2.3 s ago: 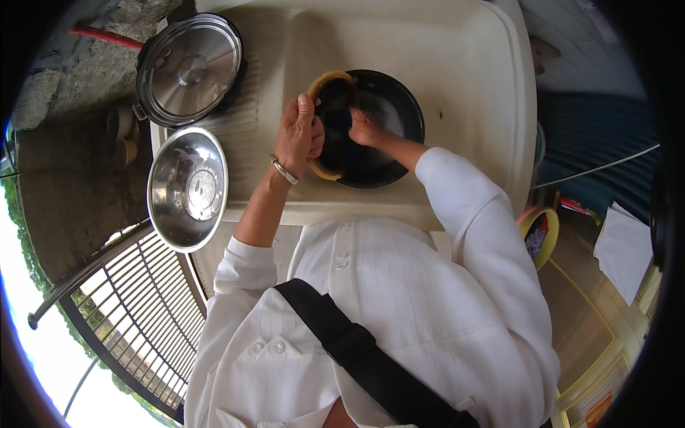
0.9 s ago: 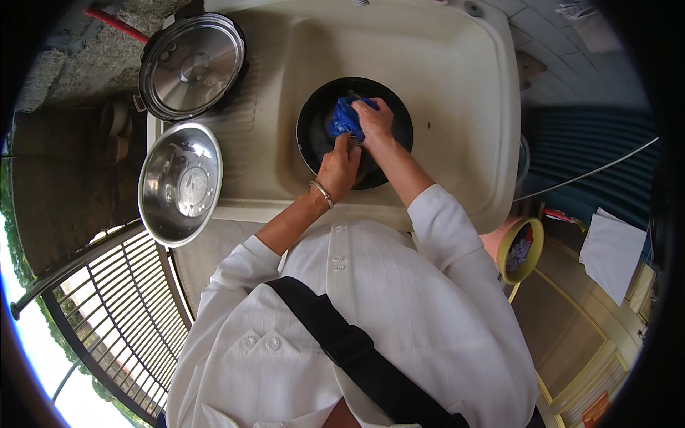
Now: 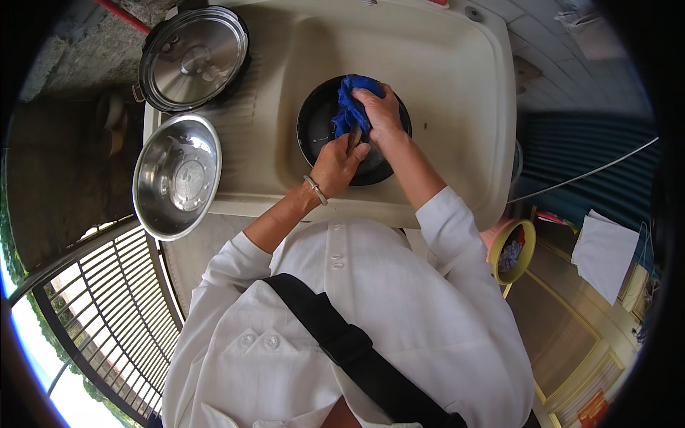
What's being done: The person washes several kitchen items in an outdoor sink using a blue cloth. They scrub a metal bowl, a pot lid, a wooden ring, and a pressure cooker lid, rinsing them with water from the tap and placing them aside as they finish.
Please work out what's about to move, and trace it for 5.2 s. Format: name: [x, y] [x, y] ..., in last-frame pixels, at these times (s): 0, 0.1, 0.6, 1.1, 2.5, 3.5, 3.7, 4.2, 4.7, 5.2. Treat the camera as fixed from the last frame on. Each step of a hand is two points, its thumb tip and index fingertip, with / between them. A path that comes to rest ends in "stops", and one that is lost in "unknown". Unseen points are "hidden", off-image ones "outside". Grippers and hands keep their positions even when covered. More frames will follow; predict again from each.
amber rubber sealing ring: [352, 133] [357, 135] [363, 132] [359, 139] [355, 148] [354, 131] [344, 115] [325, 125] [328, 128] [338, 125]
blue cloth: [354, 102] [357, 104] [368, 97] [367, 108] [366, 113] [373, 109] [370, 105] [331, 129] [324, 122] [328, 148]
left hand: [366, 146]/[356, 152] [368, 158]/[356, 157] [371, 151]/[361, 145] [375, 150]/[358, 153] [353, 178]/[353, 168] [357, 158]/[351, 155] [330, 122]/[336, 125] [299, 108]/[305, 110] [304, 108]/[303, 101] [310, 102]/[315, 92]
right hand: [354, 91]/[366, 84] [361, 85]/[370, 81] [379, 75]/[370, 80] [371, 83]/[374, 88] [368, 96]/[374, 96] [391, 82]/[381, 85] [376, 82]/[366, 86] [333, 139]/[331, 122] [328, 107]/[324, 103] [326, 143]/[315, 137]

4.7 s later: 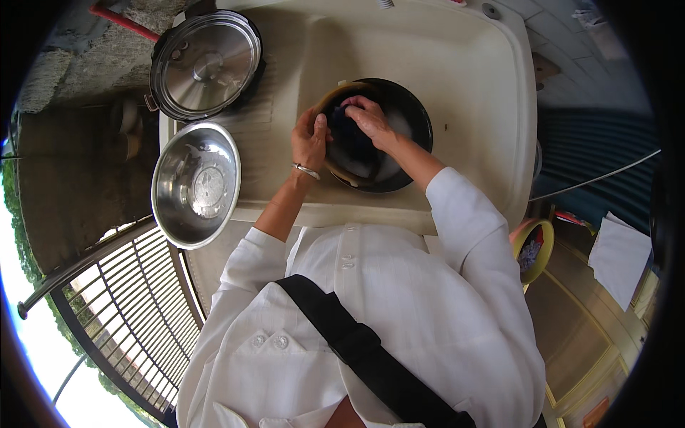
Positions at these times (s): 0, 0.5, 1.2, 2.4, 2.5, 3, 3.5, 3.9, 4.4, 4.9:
amber rubber sealing ring: [348, 134] [358, 132] [363, 123] [341, 111] [347, 113] [349, 118] [367, 121] [359, 117] [356, 107] [368, 118]
blue cloth: [344, 126] [349, 155] [361, 168] [366, 164] [370, 156] [372, 166] [371, 166] [373, 157] stops
left hand: [323, 113]/[321, 106] [329, 108]/[333, 97] [334, 84]/[336, 75] [310, 56]/[321, 66] [319, 68]/[332, 72] [313, 50]/[331, 63] [328, 69]/[349, 82] [345, 97]/[353, 103] [359, 105]/[365, 102] [364, 114]/[370, 108]
right hand: [347, 110]/[343, 106] [346, 150]/[335, 144] [362, 181]/[350, 167] [359, 170]/[364, 159] [361, 165]/[367, 154] [363, 170]/[370, 159] [363, 166]/[372, 155] [366, 166]/[373, 156] [366, 157]/[376, 144] [368, 159]/[380, 150]

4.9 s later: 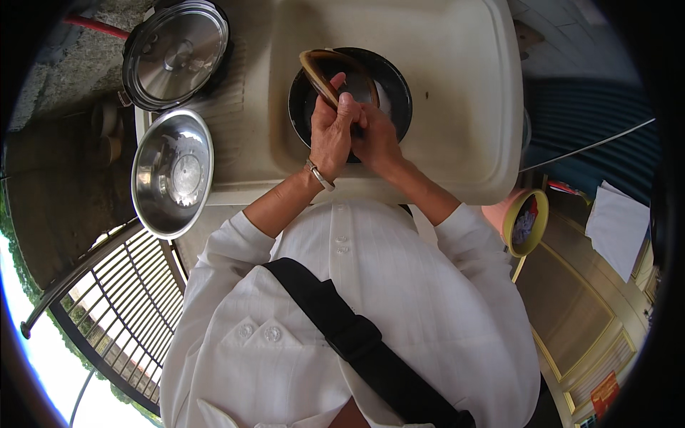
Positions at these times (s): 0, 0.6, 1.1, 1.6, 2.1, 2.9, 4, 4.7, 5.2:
amber rubber sealing ring: [339, 86] [334, 77] [328, 104] [324, 100] [335, 101] [344, 90] [353, 97] [342, 78] [347, 79]
blue cloth: [348, 128] [344, 133] [354, 101] [331, 99] [318, 99] [343, 121] [363, 113] [349, 107] [325, 75]
left hand: [333, 80]/[341, 75] [325, 79]/[333, 74] [314, 75]/[316, 75] [304, 91]/[300, 77] [293, 80]/[313, 72] [329, 97]/[328, 90] [331, 117]/[336, 115] [315, 66]/[316, 61] [307, 64]/[326, 64]
right hand: [344, 129]/[356, 118] [328, 140]/[339, 128] [335, 97]/[351, 82] [335, 113]/[324, 106] [317, 69]/[314, 75] [349, 135]/[344, 132] [359, 79]/[357, 86] [357, 116]/[353, 103] [314, 68]/[325, 66]

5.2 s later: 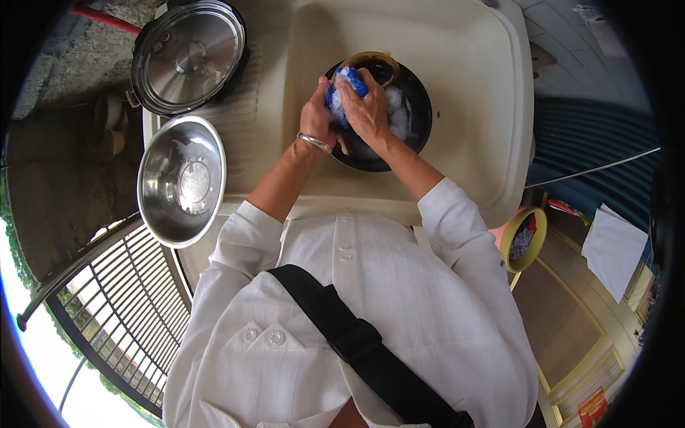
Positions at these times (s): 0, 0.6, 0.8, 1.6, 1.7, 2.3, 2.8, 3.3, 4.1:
amber rubber sealing ring: [364, 98] [357, 97] [353, 101] [311, 46] [257, 46] [167, 153] [172, 153] [168, 159] [184, 122]
blue cloth: [345, 95] [375, 139] [375, 139] [375, 139] [375, 139] hidden hidden hidden hidden
steel pressure cooker lid with black rim: [190, 57] [190, 57] [190, 57] [190, 57] [190, 57] [190, 57] [189, 55] [189, 58] [318, 75]
stainless steel bowl: [182, 182] [182, 182] [182, 182] [182, 182] [182, 182] [182, 182] [182, 182] [182, 182] [197, 131]
left hand: [325, 80]/[344, 81] [347, 76]/[350, 83] [322, 76]/[333, 81] [215, 63]/[220, 46] [149, 76]/[150, 54] [120, 156]/[120, 146] [125, 151]/[126, 143] [124, 157]/[123, 147] [147, 149]/[137, 147]
right hand: [333, 86]/[343, 83] [370, 99]/[389, 82] [375, 75]/[375, 71] [367, 44]/[367, 39] [317, 43]/[322, 37] [240, 71]/[260, 65] [239, 68]/[253, 61] [241, 59]/[247, 57] [402, 121]/[405, 124]

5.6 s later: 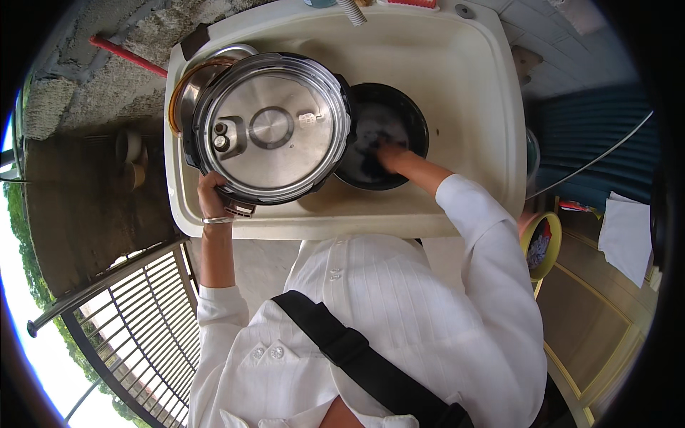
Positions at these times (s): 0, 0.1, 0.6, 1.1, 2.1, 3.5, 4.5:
blue cloth: [375, 158] [376, 155] [379, 149] [313, 154] [301, 172] [296, 155] [276, 196]
steel pressure cooker lid with black rim: [271, 128] [279, 129] [280, 136] [279, 132] [278, 141] stops
left hand: [217, 173]/[219, 175] [223, 172]/[226, 167] [239, 175]/[233, 150] [241, 170]/[230, 146] [242, 168]/[233, 151] [245, 170]/[235, 151] [209, 160]/[245, 146]
right hand: [386, 161]/[377, 150] [380, 159]/[370, 148] [381, 148]/[376, 140] [308, 178]/[300, 161] [310, 192]/[301, 184] [312, 152]/[297, 142] [282, 199]/[263, 185]

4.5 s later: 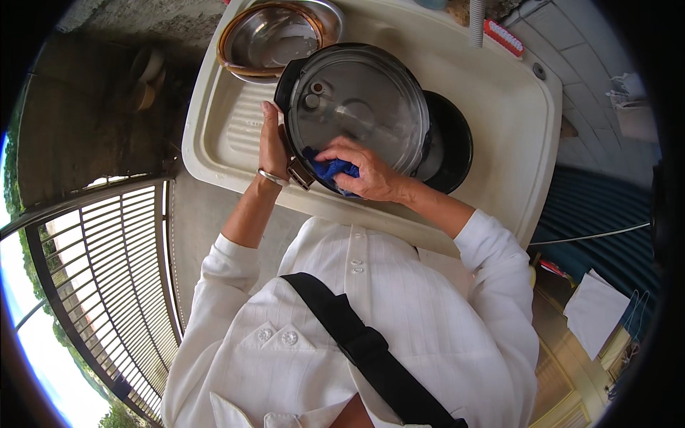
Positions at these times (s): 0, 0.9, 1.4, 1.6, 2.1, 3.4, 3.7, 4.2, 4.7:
blue cloth: [332, 168] [308, 112] [313, 84] [287, 101] [289, 76] [355, 70] [324, 84] [344, 119] [388, 137]
left hand: [265, 103]/[304, 103] [301, 119]/[291, 96] [310, 146]/[292, 100] [308, 141]/[285, 100] [308, 144]/[287, 103] [310, 137]/[294, 96] [307, 142]/[290, 102] [299, 142]/[292, 108] [300, 150]/[290, 113]
right hand: [333, 173]/[318, 152] [305, 113]/[309, 88] [297, 79]/[296, 60] [284, 114]/[278, 99] [288, 89]/[280, 71] [350, 76]/[354, 56] [322, 94]/[312, 75] [317, 151]/[305, 139] [385, 136]/[385, 114]

